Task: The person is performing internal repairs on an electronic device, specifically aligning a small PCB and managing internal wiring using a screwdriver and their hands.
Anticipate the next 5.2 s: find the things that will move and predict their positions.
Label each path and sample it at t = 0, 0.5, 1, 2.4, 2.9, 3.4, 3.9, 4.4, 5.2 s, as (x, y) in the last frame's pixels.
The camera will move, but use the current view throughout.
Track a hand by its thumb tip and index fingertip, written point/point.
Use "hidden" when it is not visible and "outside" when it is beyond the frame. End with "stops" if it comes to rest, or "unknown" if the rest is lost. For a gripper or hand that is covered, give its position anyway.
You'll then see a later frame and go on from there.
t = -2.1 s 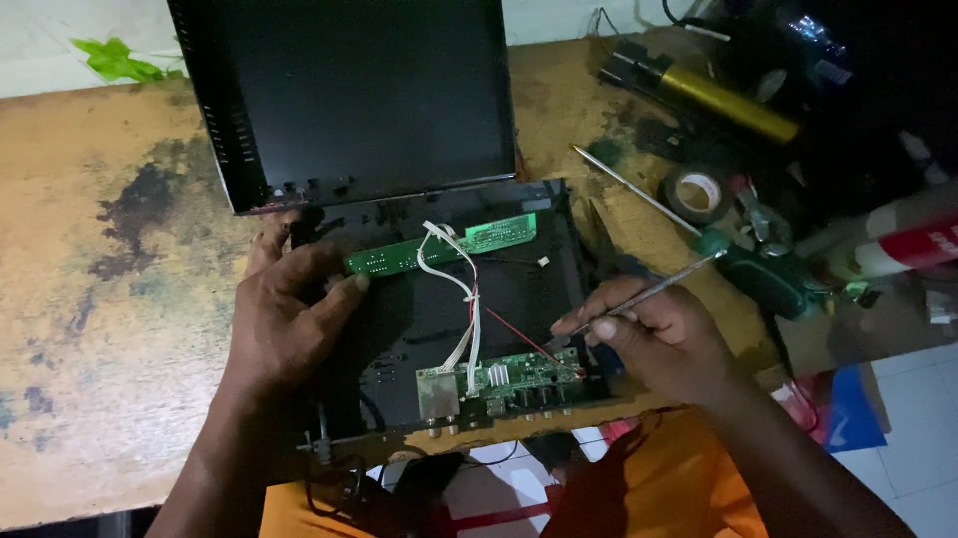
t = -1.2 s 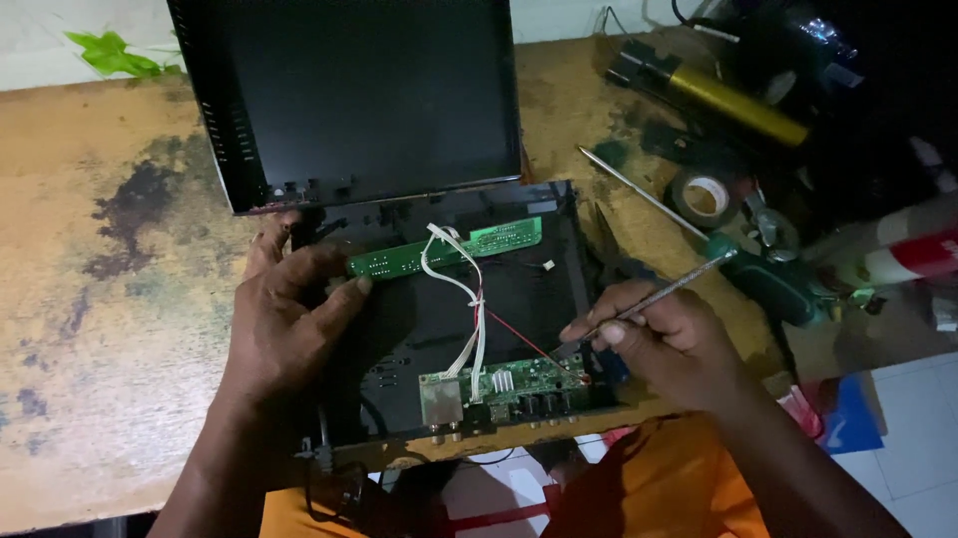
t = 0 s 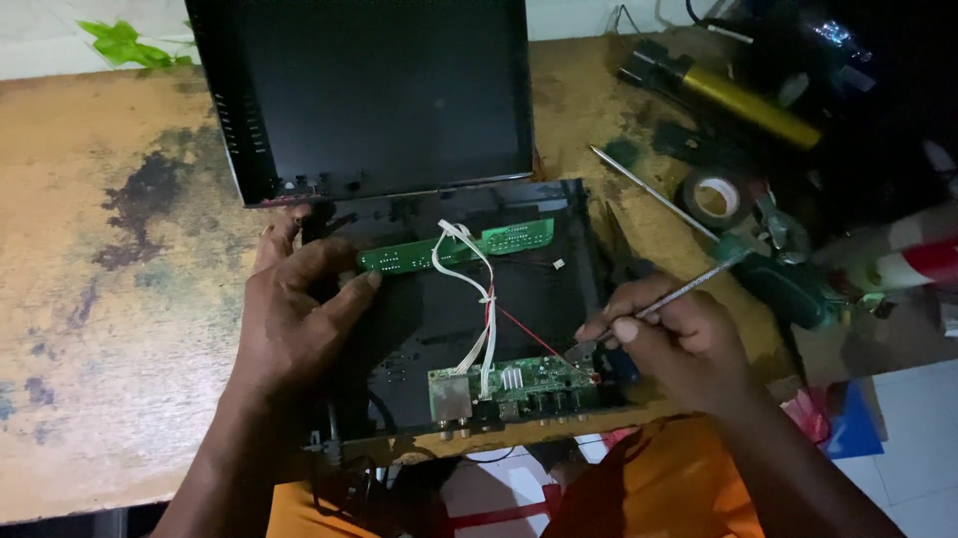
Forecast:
thin metal tool with flat tip: (659, 303) (655, 302) (653, 307) (660, 330) (659, 327) (649, 312) (709, 328) (716, 341) (721, 349)
left hand: (374, 280)/(360, 254) (378, 284)/(364, 255) (378, 278)/(358, 249) (371, 274)/(356, 243) stops
right hand: (620, 322)/(607, 318) (615, 323)/(602, 320) (606, 327)/(595, 323) (605, 349)/(590, 343) (602, 347)/(587, 342) (600, 339)/(591, 334) (663, 342)/(643, 336) (668, 348)/(652, 344) (674, 348)/(656, 358)

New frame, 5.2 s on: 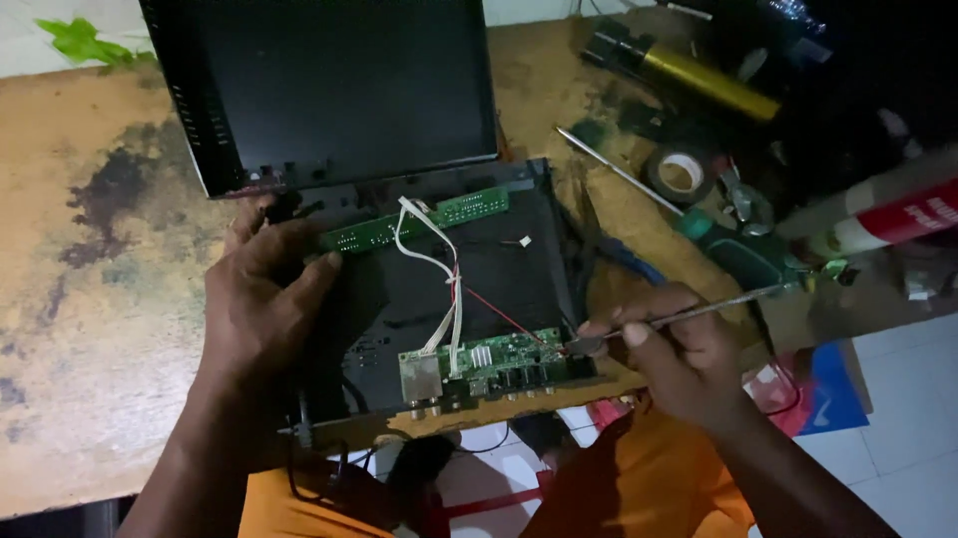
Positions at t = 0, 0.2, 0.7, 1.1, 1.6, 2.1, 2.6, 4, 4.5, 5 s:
thin metal tool with flat tip: (680, 315) (678, 317) (660, 308) (594, 295) (554, 297) (529, 270) (537, 265) (533, 286) (529, 295) (535, 307)
right hand: (635, 318)/(620, 328) (625, 323)/(612, 320) (593, 322)/(576, 314) (537, 318)/(525, 311) (505, 320)/(494, 313) (490, 301)/(474, 297) (497, 298)/(486, 290) (489, 321)/(479, 313) (490, 333)/(478, 329) (483, 350)/(473, 342)

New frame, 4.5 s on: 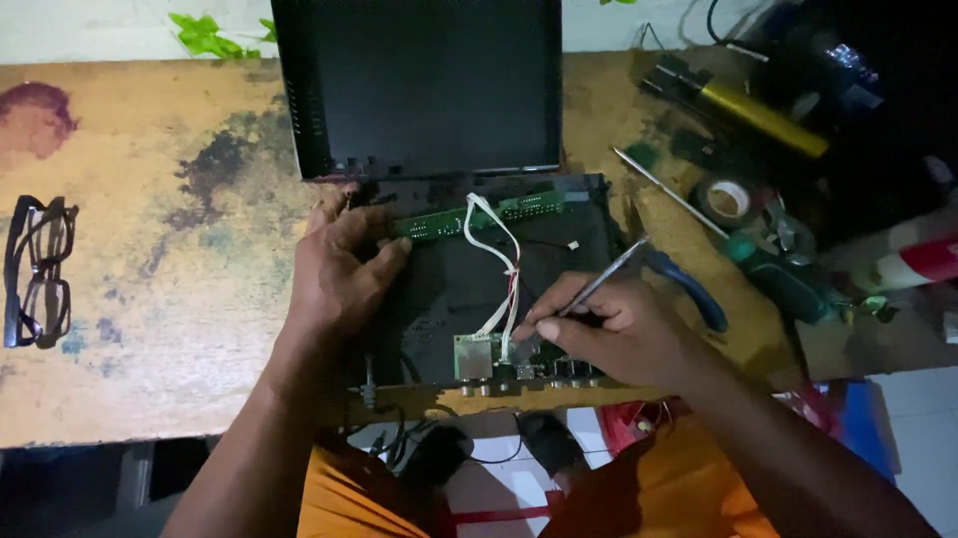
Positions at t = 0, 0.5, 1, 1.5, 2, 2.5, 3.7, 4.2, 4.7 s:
thin metal tool with flat tip: (584, 293) (590, 303) (587, 317) (588, 328) (566, 305) (565, 315) (506, 286) (502, 292) (506, 296)
right hand: (545, 324)/(533, 319) (538, 337)/(529, 330) (534, 350)/(522, 342) (537, 352)/(527, 344) (514, 326)/(501, 316) (510, 331)/(498, 324) (475, 316)/(477, 318) (472, 316)/(469, 321) (473, 319)/(475, 330)

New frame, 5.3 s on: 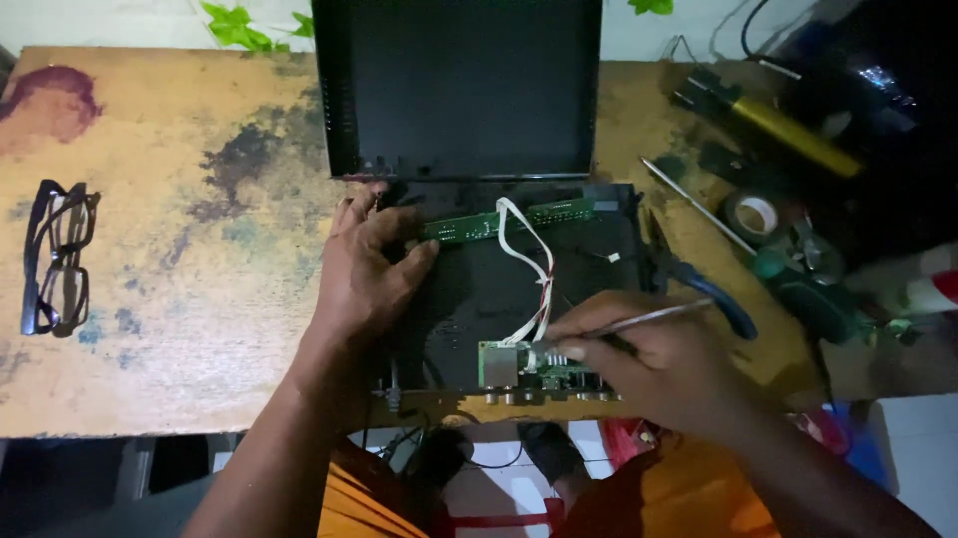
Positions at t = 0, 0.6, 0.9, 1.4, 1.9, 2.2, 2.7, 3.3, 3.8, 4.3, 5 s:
long narrow green circuit board: (506, 221) (507, 220) (506, 222) (510, 218) (511, 232) (509, 243) (518, 248) (519, 241) (529, 245) (549, 257) (549, 257)
thin metal tool with flat tip: (620, 324) (597, 301) (595, 315) (661, 240) (614, 178) (624, 189) (623, 186) (723, 177) (643, 250) (601, 250) (588, 245)
left hand: (428, 244)/(423, 215) (428, 246)/(421, 217) (428, 246)/(424, 214) (428, 249)/(427, 227) (427, 248)/(438, 237) (445, 260)/(445, 245) (448, 266)/(450, 227) (448, 266)/(446, 234) (459, 263)/(452, 231) (571, 316)/(550, 298) (539, 303)/(544, 288)
right hand: (573, 343)/(553, 327) (548, 328)/(536, 318) (547, 335)/(532, 324) (605, 255)/(598, 245) (564, 188)/(559, 186) (578, 191)/(573, 187) (572, 199)/(565, 190) (661, 184)/(639, 175) (616, 252)/(604, 253) (574, 271)/(567, 246) (558, 275)/(551, 249)

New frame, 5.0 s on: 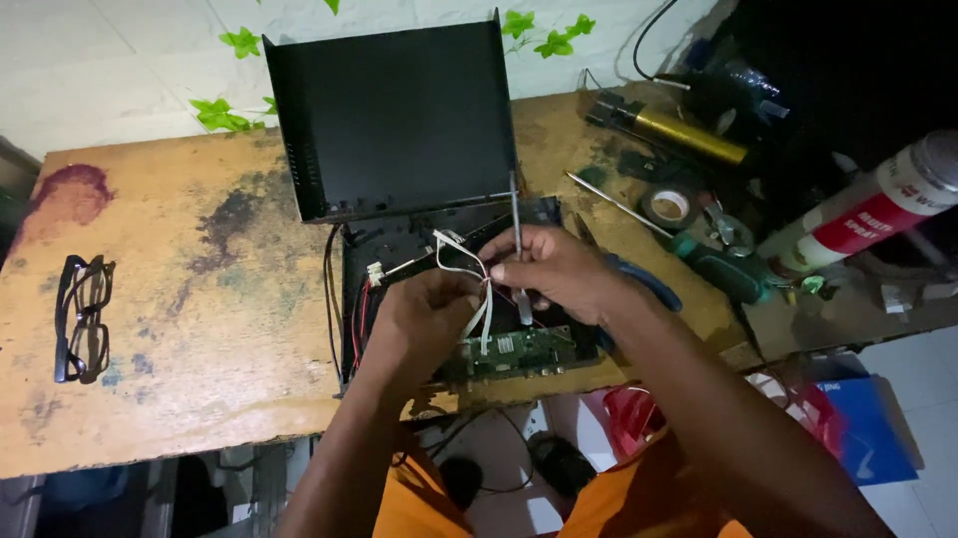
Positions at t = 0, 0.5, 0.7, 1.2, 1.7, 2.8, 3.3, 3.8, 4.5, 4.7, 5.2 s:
thin metal tool with flat tip: (518, 248) (528, 239) (526, 237) (531, 233) (548, 234) (508, 221) (499, 226) (495, 237) (507, 245) (509, 244) (514, 241)
left hand: (475, 300)/(483, 289) (486, 296)/(486, 282) (479, 296)/(484, 282) (480, 294)/(481, 287) (471, 294)/(474, 283) (461, 277)/(464, 255) (462, 271)/(464, 257) (472, 268)/(474, 254) (473, 268)/(474, 260) (474, 265)/(470, 259) (465, 263)/(465, 259)
right hand: (495, 277)/(489, 256) (497, 282)/(492, 244) (496, 278)/(485, 243) (497, 255)/(489, 231) (514, 256)/(507, 232) (475, 272)/(476, 247) (479, 263)/(468, 239) (471, 275)/(463, 233) (482, 273)/(476, 239) (481, 269)/(478, 240) (482, 257)/(486, 238)

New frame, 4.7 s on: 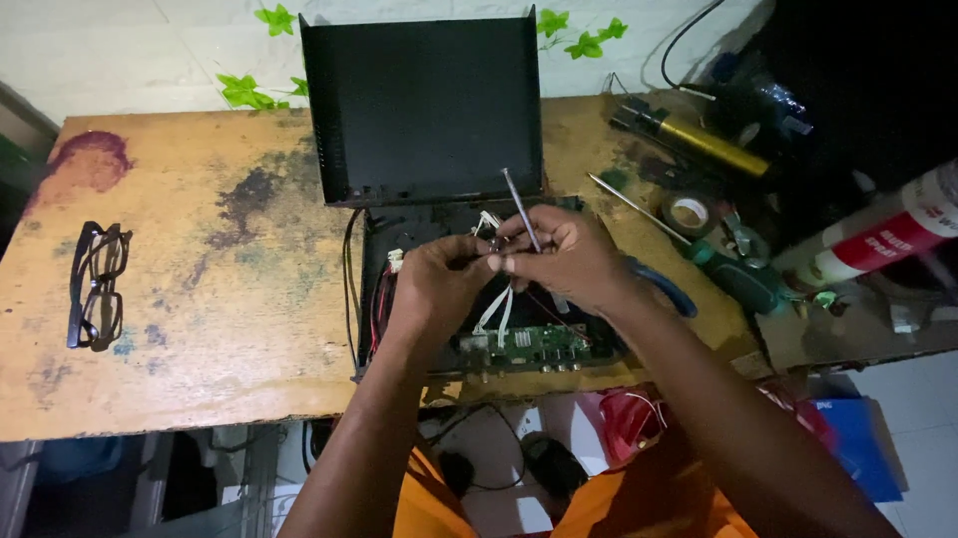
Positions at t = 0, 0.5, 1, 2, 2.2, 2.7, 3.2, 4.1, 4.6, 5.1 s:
thin metal tool with flat tip: (533, 239) (536, 237) (522, 235) (631, 177) (608, 206) (564, 218) (575, 220) (570, 231) (554, 234) (565, 229)
right hand: (503, 262)/(501, 233) (504, 251)/(508, 232) (510, 254)/(506, 242) (608, 167)/(577, 176) (618, 172)/(577, 197) (547, 220)/(543, 214) (543, 223)/(549, 218) (534, 236)/(537, 231) stops

